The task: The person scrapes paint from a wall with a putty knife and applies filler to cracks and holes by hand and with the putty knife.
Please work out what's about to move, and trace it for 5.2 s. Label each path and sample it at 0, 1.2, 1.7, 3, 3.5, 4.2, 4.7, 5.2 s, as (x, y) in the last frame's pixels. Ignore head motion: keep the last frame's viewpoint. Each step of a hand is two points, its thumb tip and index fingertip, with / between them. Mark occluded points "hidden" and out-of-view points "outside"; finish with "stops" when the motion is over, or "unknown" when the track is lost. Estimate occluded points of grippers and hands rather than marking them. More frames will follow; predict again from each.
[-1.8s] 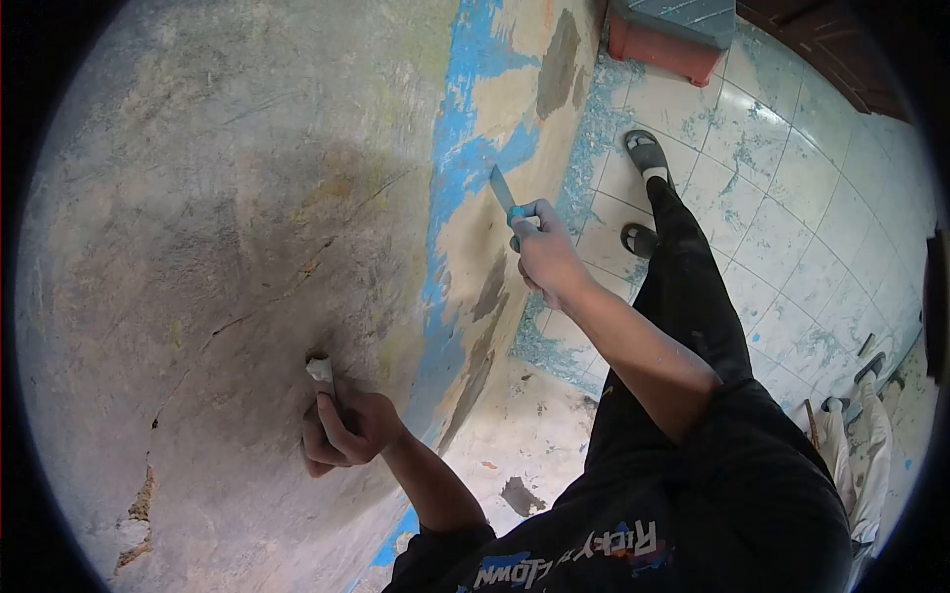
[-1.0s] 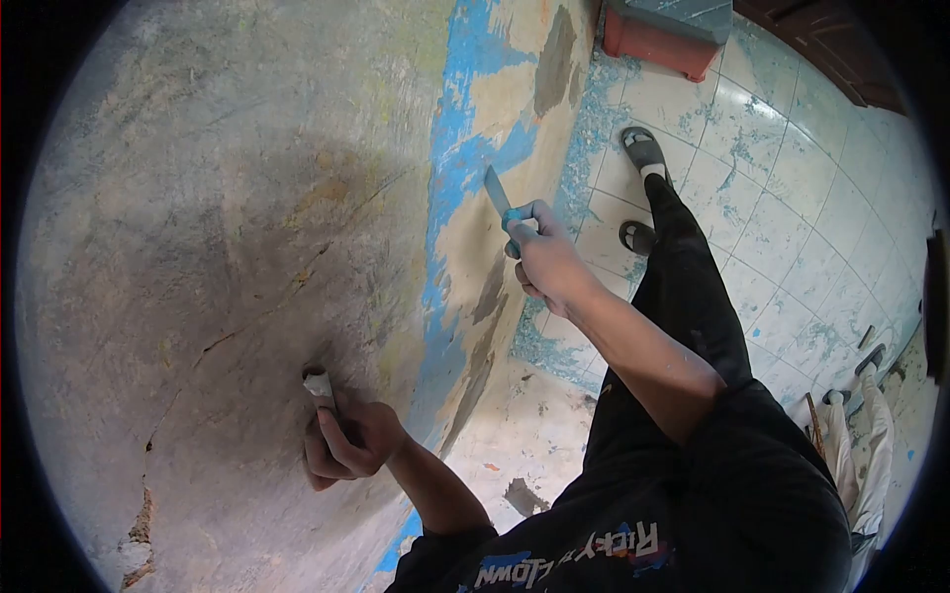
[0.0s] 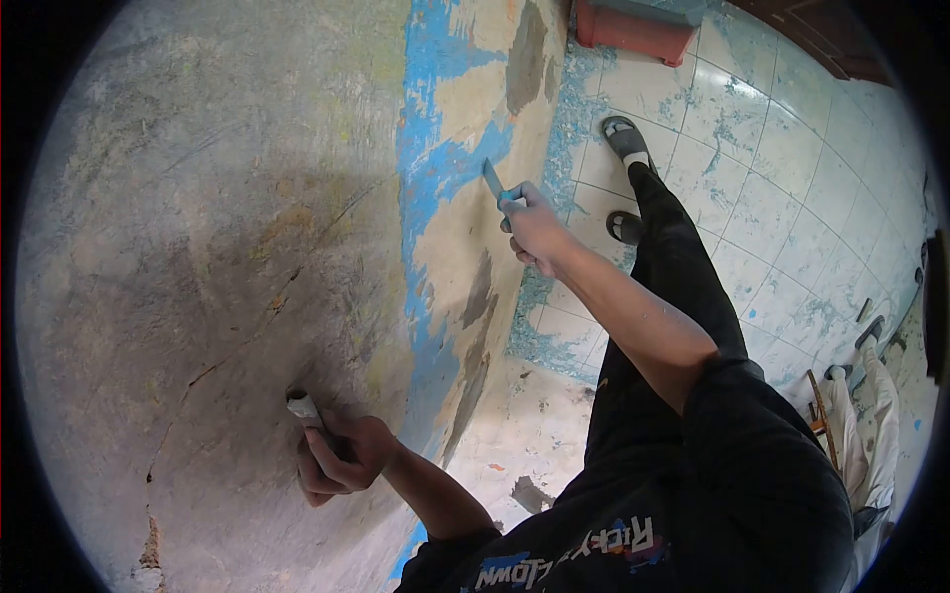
putty knife with teal handle: (502, 194) (508, 186) (518, 173) (725, 173) (670, 104) outside stops
small rolled piece of sandpaper: (304, 409) (305, 411) (305, 407) (354, 444) (285, 478) (122, 425) (146, 375) (138, 372)
left hand: (318, 407)/(306, 429) (317, 410)/(306, 429) (319, 406)/(305, 426) (364, 467)/(358, 483) (326, 498)/(296, 518) (191, 480)/(161, 491) (194, 417)/(160, 425) (185, 410)/(152, 428)
right hand: (502, 205)/(505, 208) (508, 195)/(514, 196) (515, 176)/(519, 176) (719, 176)/(725, 174) (665, 111)/(680, 116) outside outside outside

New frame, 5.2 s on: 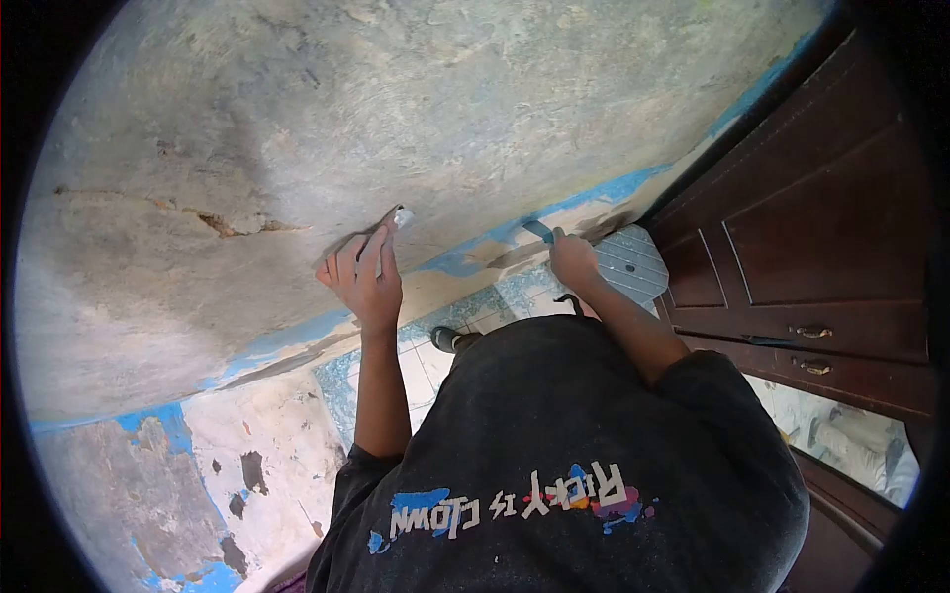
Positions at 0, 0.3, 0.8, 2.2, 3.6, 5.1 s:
putty knife with teal handle: (546, 234) (537, 235) (537, 236) (531, 236) (529, 241) (516, 245)
small rolled piece of sandpaper: (401, 218) (399, 218) (395, 220) (382, 227) stops
left hand: (384, 239)/(382, 230) (382, 240)/(379, 231) (381, 240)/(379, 231) (366, 245)/(364, 234) (366, 247)/(361, 238) (364, 253)/(358, 241)
right hand: (557, 247)/(561, 239) (546, 246)/(552, 239) (548, 251)/(553, 242) (539, 251)/(541, 237) (534, 252)/(539, 240) (523, 257)/(528, 247)

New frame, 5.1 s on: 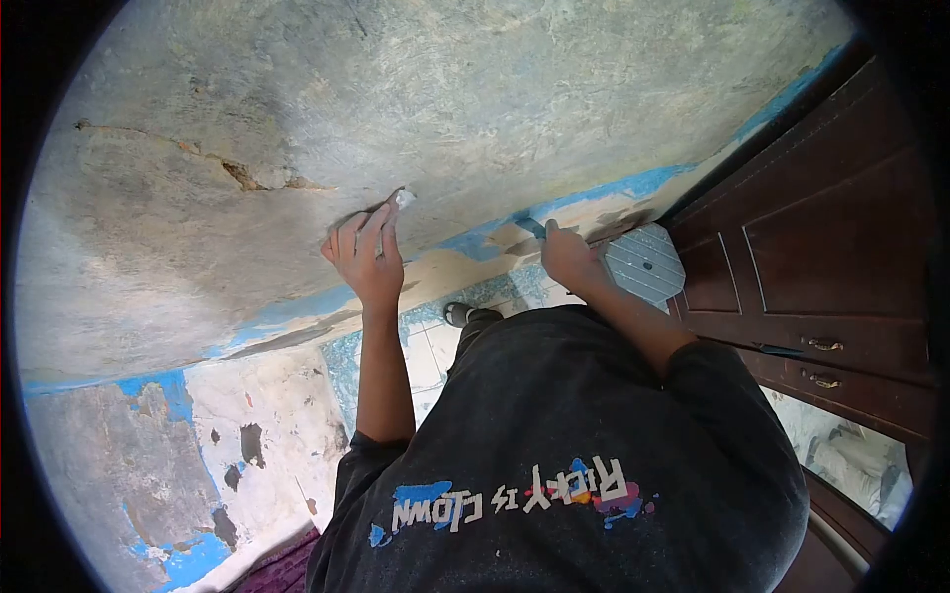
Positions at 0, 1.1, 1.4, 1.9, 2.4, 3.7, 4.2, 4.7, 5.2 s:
putty knife with teal handle: (539, 230) (524, 234) (526, 236) (532, 242) (534, 236) (524, 250) (529, 247) stops
small rolled piece of sandpaper: (404, 199) (384, 221) (391, 223) (389, 225) (390, 222) (396, 226) (394, 225) (422, 228) (428, 224)
left hand: (387, 221)/(383, 208) (366, 241)/(365, 229) (370, 241)/(370, 228) (374, 238)/(375, 231) (382, 237)/(377, 226) (382, 238)/(385, 229) (387, 237)/(386, 230) (413, 231)/(413, 225) (421, 228)/(425, 227)
right hand: (545, 242)/(551, 233) (535, 253)/(538, 241) (536, 251)/(540, 238) (537, 260)/(538, 242) (534, 254)/(534, 232) (526, 255)/(517, 258) (531, 250)/(520, 253) (528, 249)/(514, 253) (534, 246)/(522, 253)

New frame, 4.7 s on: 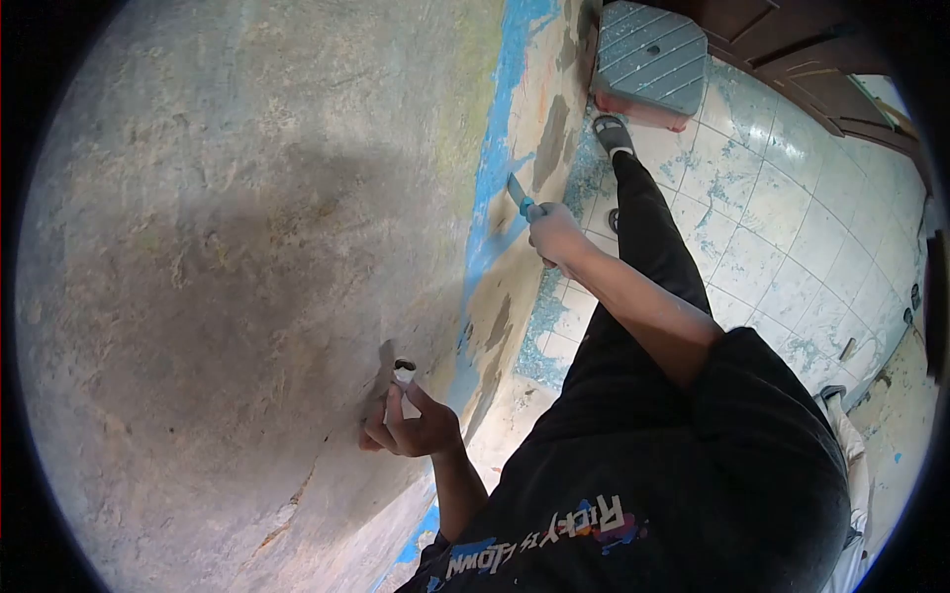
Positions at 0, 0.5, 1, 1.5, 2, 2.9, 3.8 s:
small rolled piece of sandpaper: (404, 375) (409, 354) (398, 351) (397, 351) (401, 350) (396, 348) (403, 337)
left hand: (401, 385)/(393, 389) (409, 363)/(408, 365) (404, 354)/(392, 359) (404, 353)/(394, 362) (408, 350)/(396, 358) (406, 352)/(392, 360) (412, 344)/(399, 349)
right hand: (529, 209)/(525, 225) (535, 189)/(535, 207) (539, 202)/(539, 213) (532, 208)/(533, 226) (531, 207)/(533, 223) (539, 210)/(542, 224) (538, 210)/(540, 219)

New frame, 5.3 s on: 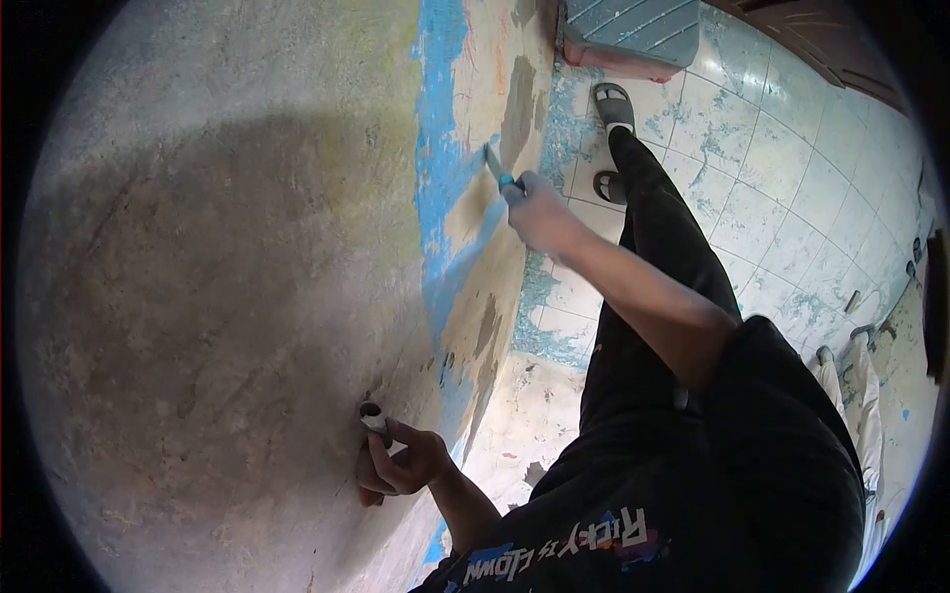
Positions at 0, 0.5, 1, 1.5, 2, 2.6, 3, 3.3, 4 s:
putty knife with teal handle: (505, 179) (509, 184) (513, 180) (510, 186) (511, 165) (521, 157) (522, 158) (524, 154) (517, 164)
right hand: (503, 186)/(508, 200) (511, 190)/(517, 201) (512, 188)/(519, 203) (514, 191)/(518, 199) (512, 173)/(512, 186) (519, 159)/(520, 172) (519, 160)/(522, 173) (520, 155)/(522, 167) (519, 171)/(524, 174)

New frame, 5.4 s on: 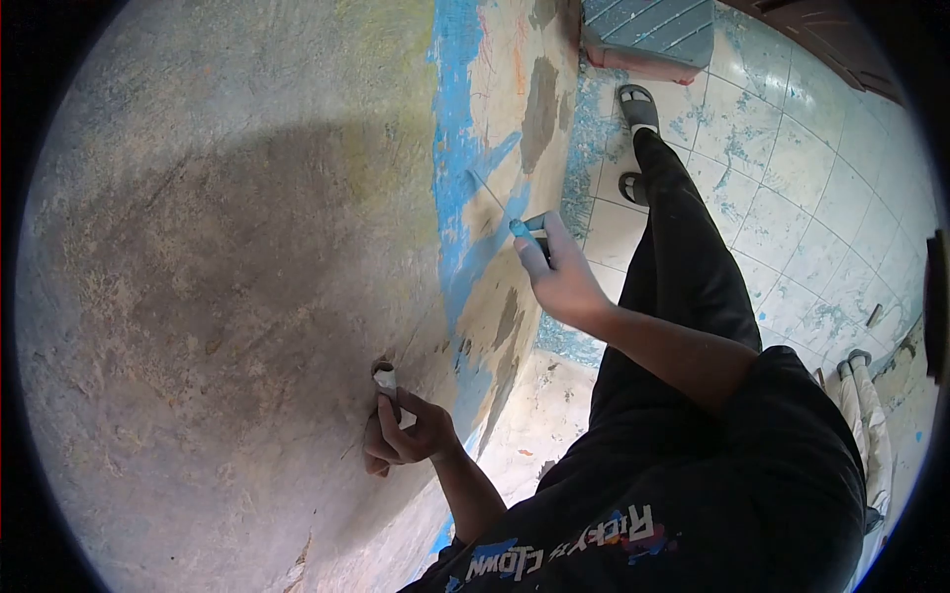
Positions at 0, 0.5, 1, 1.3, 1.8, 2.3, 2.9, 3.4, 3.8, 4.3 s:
putty knife with teal handle: (514, 222) (502, 269) (501, 269) (500, 283) (529, 194) (506, 246) (503, 275) stops
right hand: (521, 245)/(530, 235) (506, 292)/(521, 285) (504, 288)/(518, 279) (505, 301)/(520, 291) (520, 213)/(539, 206) (509, 267)/(523, 256) (507, 294)/(522, 289) (501, 291)/(516, 283) stops

